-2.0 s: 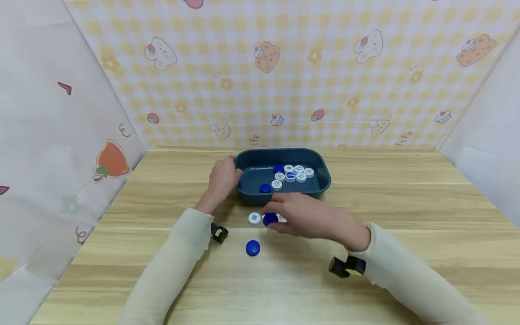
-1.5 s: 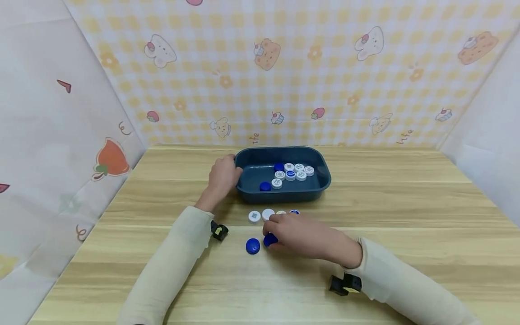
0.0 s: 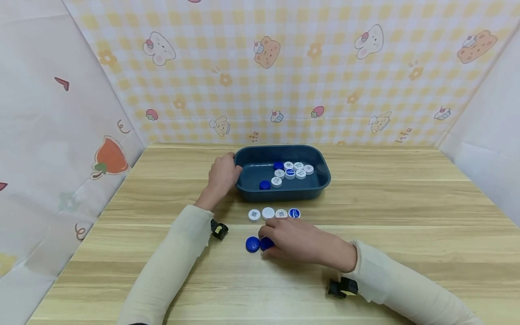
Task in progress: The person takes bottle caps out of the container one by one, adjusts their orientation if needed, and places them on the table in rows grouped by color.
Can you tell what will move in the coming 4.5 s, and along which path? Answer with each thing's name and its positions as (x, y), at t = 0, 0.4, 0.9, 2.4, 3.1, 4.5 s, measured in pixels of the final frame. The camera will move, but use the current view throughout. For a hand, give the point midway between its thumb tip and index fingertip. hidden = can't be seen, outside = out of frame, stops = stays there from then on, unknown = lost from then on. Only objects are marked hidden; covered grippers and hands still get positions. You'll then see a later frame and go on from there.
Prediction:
blue bottle cap: (265, 185) (265, 185) (265, 185) (266, 179) (274, 180) (283, 235)
right hand: (260, 248) (260, 217) (258, 180) (260, 180) (268, 182) (279, 240)

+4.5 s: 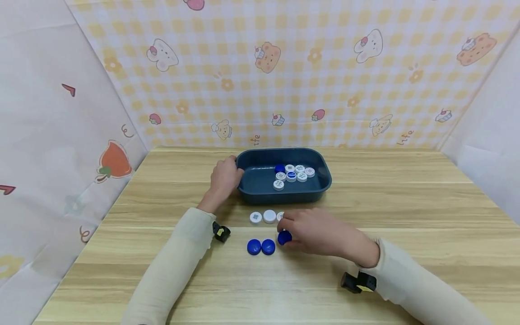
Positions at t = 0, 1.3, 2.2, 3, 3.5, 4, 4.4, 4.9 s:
white printed bottle cap: (279, 184) (279, 184) (279, 184) (277, 184) (277, 184) (278, 176) (291, 175) (308, 202)
right hand: (280, 242) (277, 252) (272, 218) (273, 182) (272, 185) (273, 177) (282, 179) (301, 205)

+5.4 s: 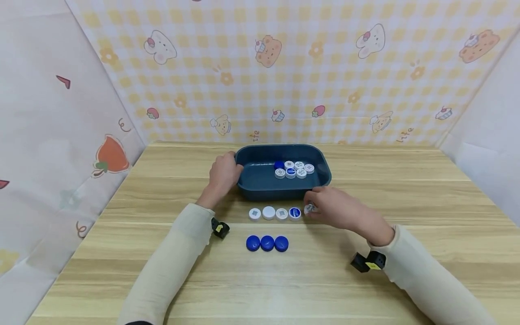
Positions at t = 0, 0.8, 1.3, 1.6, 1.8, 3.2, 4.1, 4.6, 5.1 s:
white printed bottle cap: (279, 172) (279, 172) (279, 172) (279, 172) (279, 172) (279, 174) (296, 179) (324, 199) (321, 210)
right hand: (304, 213) (301, 218) (301, 216) (297, 200) (290, 184) (274, 173) (293, 181) (321, 203) (319, 213)

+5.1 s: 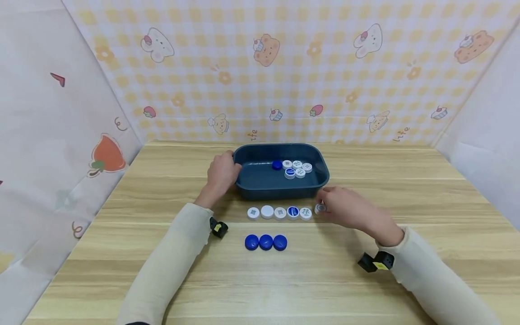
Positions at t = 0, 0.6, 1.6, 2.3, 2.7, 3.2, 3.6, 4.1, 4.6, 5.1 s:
blue bottle cap: (277, 165) (277, 165) (277, 165) (273, 165) (279, 157) (295, 197) (297, 226) (296, 238) stops
right hand: (317, 212) (313, 216) (272, 163) (269, 167) (273, 159) (290, 200) (292, 230) (292, 243) (290, 244) (291, 230)

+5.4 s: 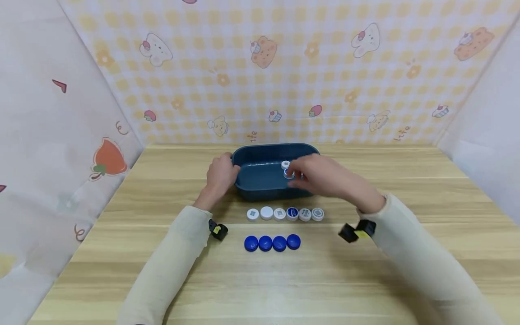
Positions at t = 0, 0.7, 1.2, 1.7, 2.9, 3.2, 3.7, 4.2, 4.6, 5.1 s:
white cap with blue label: (288, 173) (287, 174) (286, 173) (262, 182) (250, 226) stops
right hand: (286, 184) (283, 171) (281, 172) (256, 184) (244, 232) (244, 233) (244, 226) (279, 163) (294, 170) (295, 173)

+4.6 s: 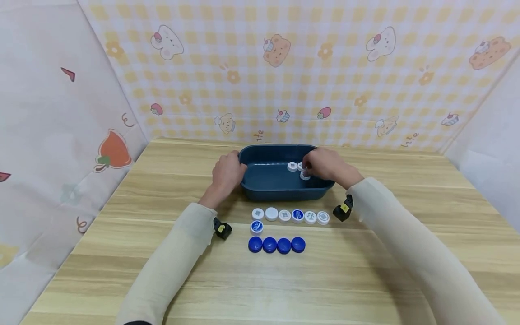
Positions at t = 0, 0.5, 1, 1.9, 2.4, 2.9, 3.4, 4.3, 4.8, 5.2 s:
white printed bottle cap: (305, 175) (306, 176) (306, 176) (282, 196) (273, 220) (271, 228) stops
right hand: (302, 171) (302, 174) (304, 175) (275, 202) (266, 225) (268, 233) (268, 234) (289, 161) (307, 165) (305, 169)

